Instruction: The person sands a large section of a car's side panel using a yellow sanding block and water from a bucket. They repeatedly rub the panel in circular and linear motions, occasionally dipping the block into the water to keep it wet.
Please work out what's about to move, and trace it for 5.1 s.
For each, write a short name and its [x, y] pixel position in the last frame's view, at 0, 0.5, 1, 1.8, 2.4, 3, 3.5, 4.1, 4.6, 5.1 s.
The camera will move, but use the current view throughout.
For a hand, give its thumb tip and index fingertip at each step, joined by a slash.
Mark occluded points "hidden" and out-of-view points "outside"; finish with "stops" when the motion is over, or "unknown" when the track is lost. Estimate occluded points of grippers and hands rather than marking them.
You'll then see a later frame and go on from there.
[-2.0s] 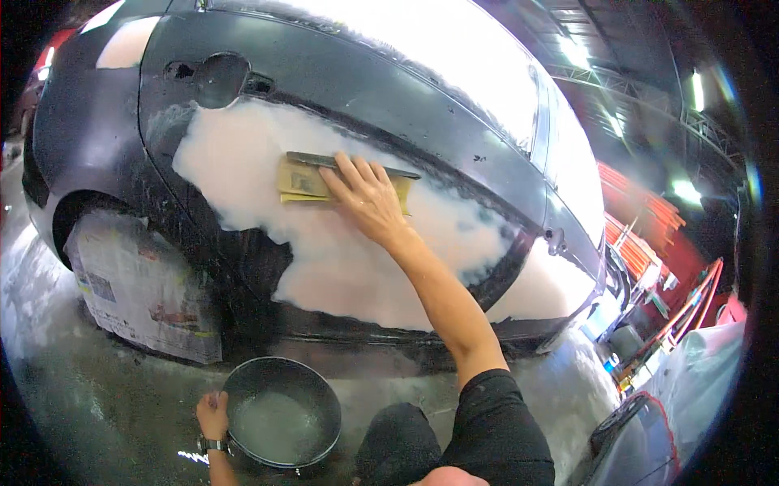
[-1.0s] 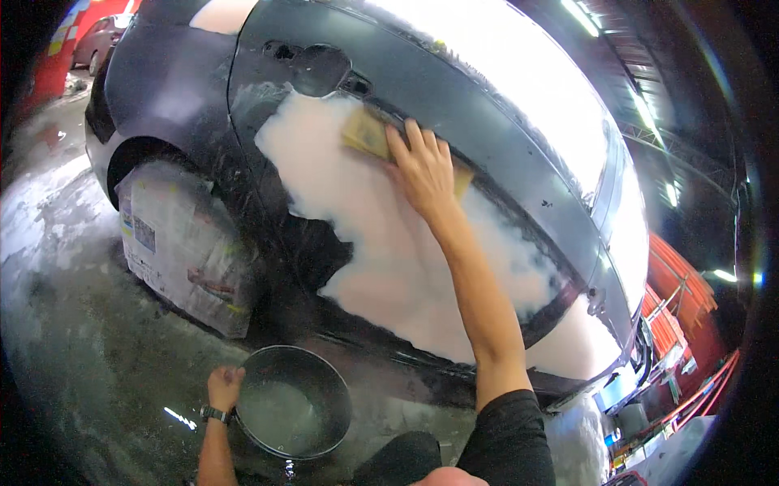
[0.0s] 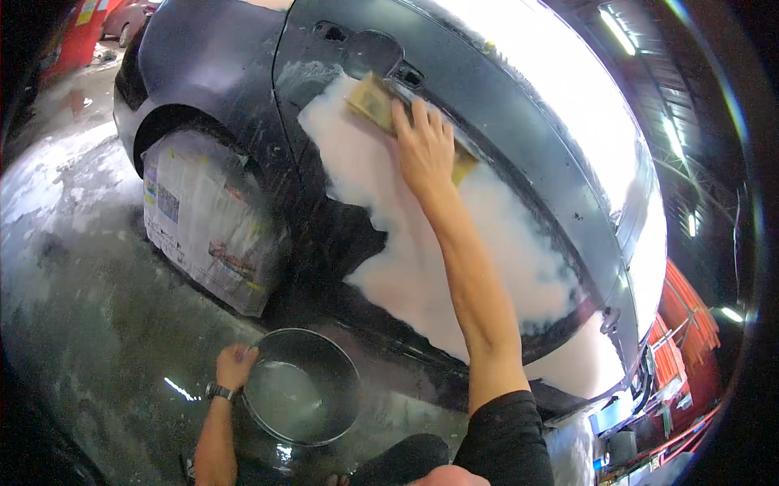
yellow sanding block: [411, 128] [401, 155] [408, 177] [410, 156] [412, 220] [428, 147] [416, 118] [451, 184] [427, 212] [408, 174]
right hand: [403, 147]/[399, 117] [394, 162]/[393, 133] [402, 173]/[399, 147] [397, 169]/[401, 140] [402, 213]/[398, 184] [419, 157]/[417, 129] [408, 136]/[405, 106] [438, 192]/[441, 160] [416, 201]/[410, 174] [400, 181]/[395, 153]

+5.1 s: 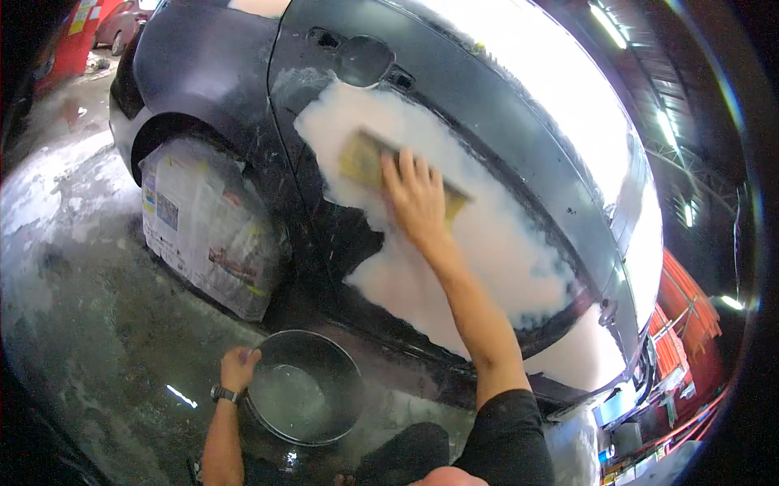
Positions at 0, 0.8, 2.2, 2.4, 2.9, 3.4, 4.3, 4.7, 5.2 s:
yellow sanding block: [404, 176] [384, 239] [434, 148] [438, 165] [434, 263] [460, 280] [426, 211] [415, 147] [432, 163]
right hand: [396, 183]/[391, 156] [379, 240]/[378, 217] [420, 156]/[418, 126] [427, 174]/[430, 141] [424, 259]/[421, 239] [447, 276]/[442, 261] [421, 216]/[418, 193] [408, 167]/[403, 136] [423, 172]/[421, 139]

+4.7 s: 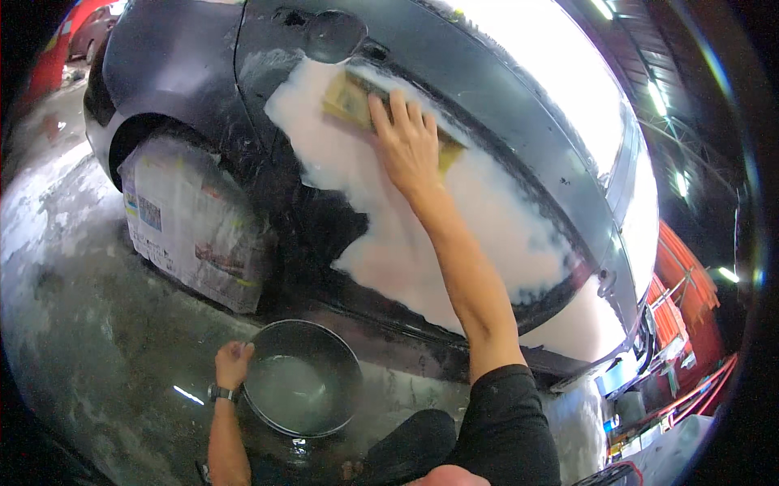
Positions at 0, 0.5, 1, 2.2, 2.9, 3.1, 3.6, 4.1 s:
yellow sanding block: [392, 122] [411, 137] [418, 164] [393, 135] [421, 141] [427, 132] [423, 114] [412, 133]
small purple sponge: [236, 350] [238, 352] [239, 352] [238, 351] [237, 351] [238, 352] [237, 350] [223, 308]
left hand: [251, 348]/[244, 351] [250, 348]/[244, 351] [252, 347]/[245, 351] [251, 348]/[243, 350] [252, 347]/[245, 347] [251, 347]/[243, 348] [253, 349]/[243, 349] [234, 300]/[229, 296]
right hand: [386, 143]/[378, 111] [403, 147]/[398, 113] [406, 161]/[397, 131] [382, 133]/[375, 102] [413, 155]/[412, 117] [418, 150]/[419, 115] [418, 139]/[412, 103] [402, 139]/[397, 112]

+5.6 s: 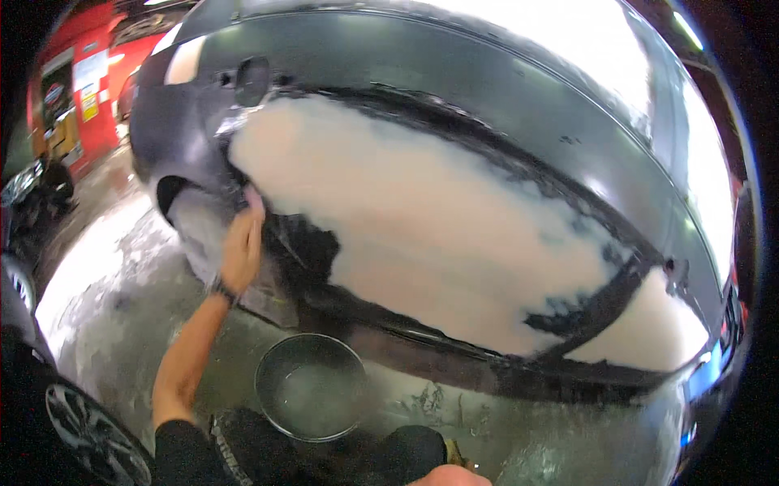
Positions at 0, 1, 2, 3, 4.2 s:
yellow sanding block: [454, 454] [454, 465] [378, 218] [344, 124] [371, 117]
small purple sponge: [252, 198] [331, 354] [276, 331] [276, 343] [275, 342]
left hand: [261, 224]/[265, 213] [332, 359]/[337, 358] [282, 332]/[283, 328] [287, 347]/[284, 344] [286, 348]/[283, 344]
right hand: [449, 469]/[455, 458] [443, 480]/[446, 475] [370, 217]/[356, 192] [348, 144]/[331, 116] [380, 139]/[356, 100]

